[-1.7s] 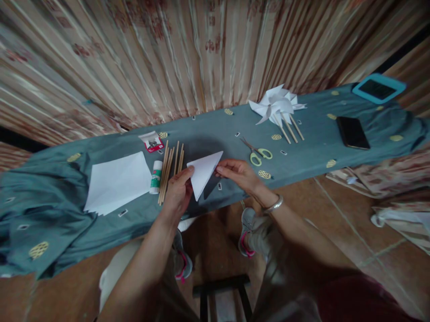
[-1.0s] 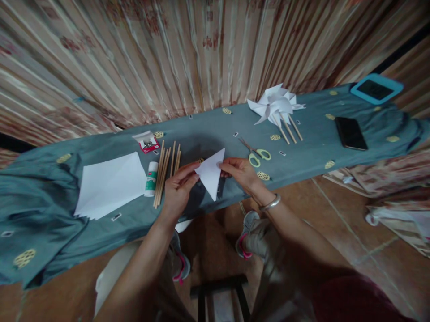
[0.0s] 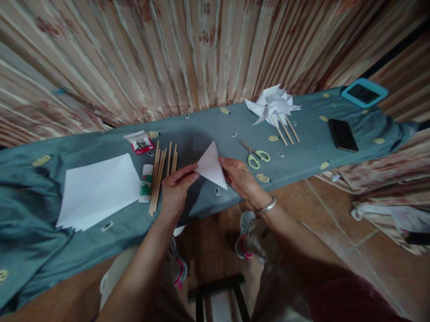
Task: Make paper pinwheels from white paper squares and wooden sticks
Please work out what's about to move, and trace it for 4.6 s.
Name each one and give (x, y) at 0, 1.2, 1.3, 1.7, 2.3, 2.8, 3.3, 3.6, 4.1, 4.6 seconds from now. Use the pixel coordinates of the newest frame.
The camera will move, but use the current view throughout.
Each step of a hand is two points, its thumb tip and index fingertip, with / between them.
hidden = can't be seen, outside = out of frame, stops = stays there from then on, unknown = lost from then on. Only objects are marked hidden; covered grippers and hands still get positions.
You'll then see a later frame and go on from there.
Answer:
creased white paper square: (212, 166) (205, 168) (205, 168) (204, 169) (201, 170) (196, 174) (200, 180) (200, 181) (201, 181) (204, 179)
left hand: (199, 173)/(195, 166) (195, 176)/(188, 164) (195, 177)/(188, 164) (190, 174)/(186, 165) (189, 176)/(184, 165) (183, 172)/(180, 165) (187, 174)/(184, 166) (185, 172)/(184, 168) (191, 175)/(188, 172) (195, 177)/(191, 174)
right hand: (218, 158)/(213, 165) (211, 163)/(209, 169) (211, 164)/(209, 169) (210, 165)/(207, 170) (208, 167)/(208, 172) (201, 179)/(201, 180) (202, 177)/(204, 180) (201, 178)/(203, 177) (211, 167)/(209, 163) (213, 165)/(214, 170)

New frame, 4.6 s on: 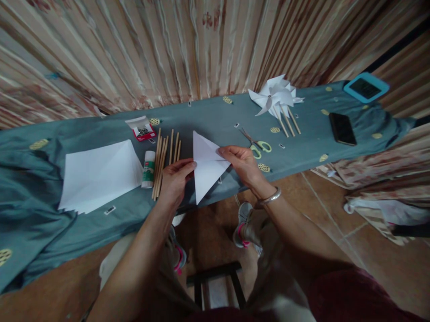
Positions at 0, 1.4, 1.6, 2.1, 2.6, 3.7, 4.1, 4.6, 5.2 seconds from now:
creased white paper square: (207, 165) (210, 190) (210, 191) (209, 191) (210, 192) (197, 168) (200, 164) (209, 160) (207, 150)
left hand: (198, 163)/(194, 160) (206, 171)/(208, 171) (207, 172)/(208, 172) (207, 173)/(208, 173) (208, 178)/(208, 177) (190, 156)/(194, 155) (196, 154)/(195, 151) (200, 154)/(197, 152) (206, 160)/(205, 155)
right hand: (217, 150)/(217, 156) (206, 175)/(210, 176) (206, 176)/(210, 177) (206, 174)/(211, 177) (206, 178)/(209, 179) (215, 159)/(210, 157) (216, 157)/(216, 159) (219, 160)/(215, 159) (214, 148)/(217, 155)

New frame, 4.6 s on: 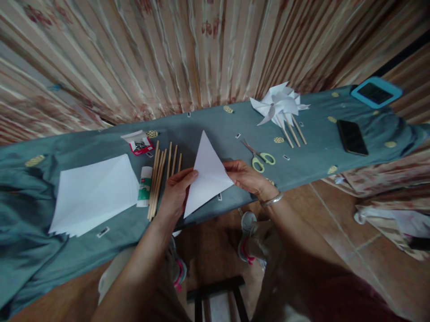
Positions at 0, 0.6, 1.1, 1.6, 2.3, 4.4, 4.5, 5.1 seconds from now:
creased white paper square: (208, 177) (206, 166) (210, 171) (214, 171) (216, 170) (212, 163) (211, 162) (216, 156)
green-handled scissors: (258, 157) (258, 157) (258, 157) (258, 157) (258, 157) (242, 147) (245, 144) (250, 144)
left hand: (199, 173)/(196, 168) (205, 179)/(205, 172) (190, 176)/(170, 146) (206, 181)/(212, 172) (219, 187)/(219, 170) (192, 153)/(180, 139) (190, 153)/(178, 140) (199, 157)/(194, 150)
right hand: (218, 178)/(215, 175) (213, 166)/(217, 171) (228, 167)/(232, 172) (239, 169)/(231, 157) (242, 165)/(238, 155) (240, 156)/(239, 144) stops

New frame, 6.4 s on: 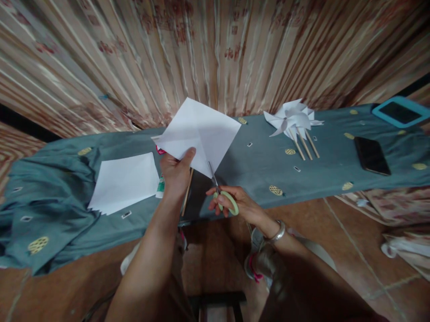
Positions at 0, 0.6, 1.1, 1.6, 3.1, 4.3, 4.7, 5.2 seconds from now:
creased white paper square: (199, 135) (206, 125) (210, 128) (209, 129) (215, 136) (218, 142) stops
green-handled scissors: (220, 193) (226, 188) (228, 187) (227, 188) (227, 185) (229, 183) stops
left hand: (196, 148)/(192, 145) (207, 153)/(204, 155) (210, 155)/(206, 159) (209, 156)/(206, 158) (214, 161)/(212, 162) (219, 163)/(216, 163) stops
right hand: (214, 197)/(207, 197) (224, 191)/(212, 192) (223, 190)/(212, 190) (220, 193)/(213, 190) (218, 190)/(215, 187) (219, 188)/(218, 187) (218, 189)/(218, 188) (220, 187)/(220, 191)

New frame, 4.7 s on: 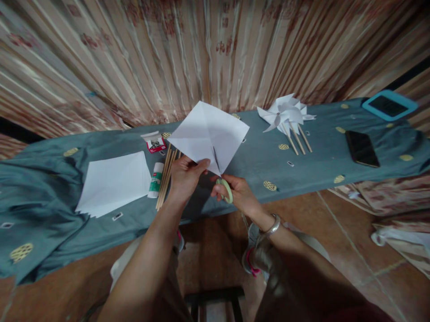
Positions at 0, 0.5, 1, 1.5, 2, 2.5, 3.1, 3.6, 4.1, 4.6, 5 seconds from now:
creased white paper square: (210, 137) (212, 137) (213, 139) (212, 140) (205, 140) (217, 146) (236, 165) (242, 147) (225, 138) (215, 147) (197, 139)
green-handled scissors: (222, 181) (222, 180) (224, 179) (224, 180) (220, 189) (262, 153) (272, 153) (281, 147) (260, 149) (250, 157) (237, 173)
left hand: (210, 161)/(207, 161) (211, 163)/(208, 162) (212, 164)/(210, 162) (213, 165)/(210, 163) (207, 160)/(203, 160) (210, 170)/(209, 162) (224, 179)/(223, 177) (228, 174)/(224, 175) (219, 155)/(215, 150) (203, 150)/(204, 144) (183, 145)/(187, 136)
right hand: (210, 187)/(211, 185) (212, 184)/(213, 188) (213, 184)/(215, 190) (213, 184)/(216, 190) (212, 194)/(209, 193) (262, 149)/(249, 158) (258, 158)/(258, 152) (262, 153)/(268, 146) (243, 152)/(248, 151) (232, 161)/(239, 158) (229, 174)/(224, 175)

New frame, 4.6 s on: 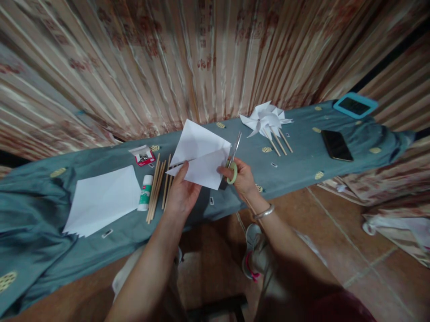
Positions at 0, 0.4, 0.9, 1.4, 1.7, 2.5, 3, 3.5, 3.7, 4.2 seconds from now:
creased white paper square: (200, 157) (183, 151) (178, 147) (184, 149) (186, 150) (183, 149) (181, 148) stops
green-handled scissors: (232, 164) (221, 179) (211, 200) (212, 199) (212, 199) (211, 199) (210, 198) stops
left hand: (189, 161)/(189, 155) (170, 157)/(172, 149) (164, 154)/(169, 145) (170, 156)/(172, 147) (172, 157)/(175, 147) (170, 156)/(173, 147) (168, 156)/(171, 146) stops
right hand: (215, 169)/(223, 165) (212, 182)/(210, 183) (202, 210)/(199, 206) (202, 207)/(200, 204) (201, 206)/(200, 204) (200, 209)/(200, 204) (199, 210)/(201, 204) stops

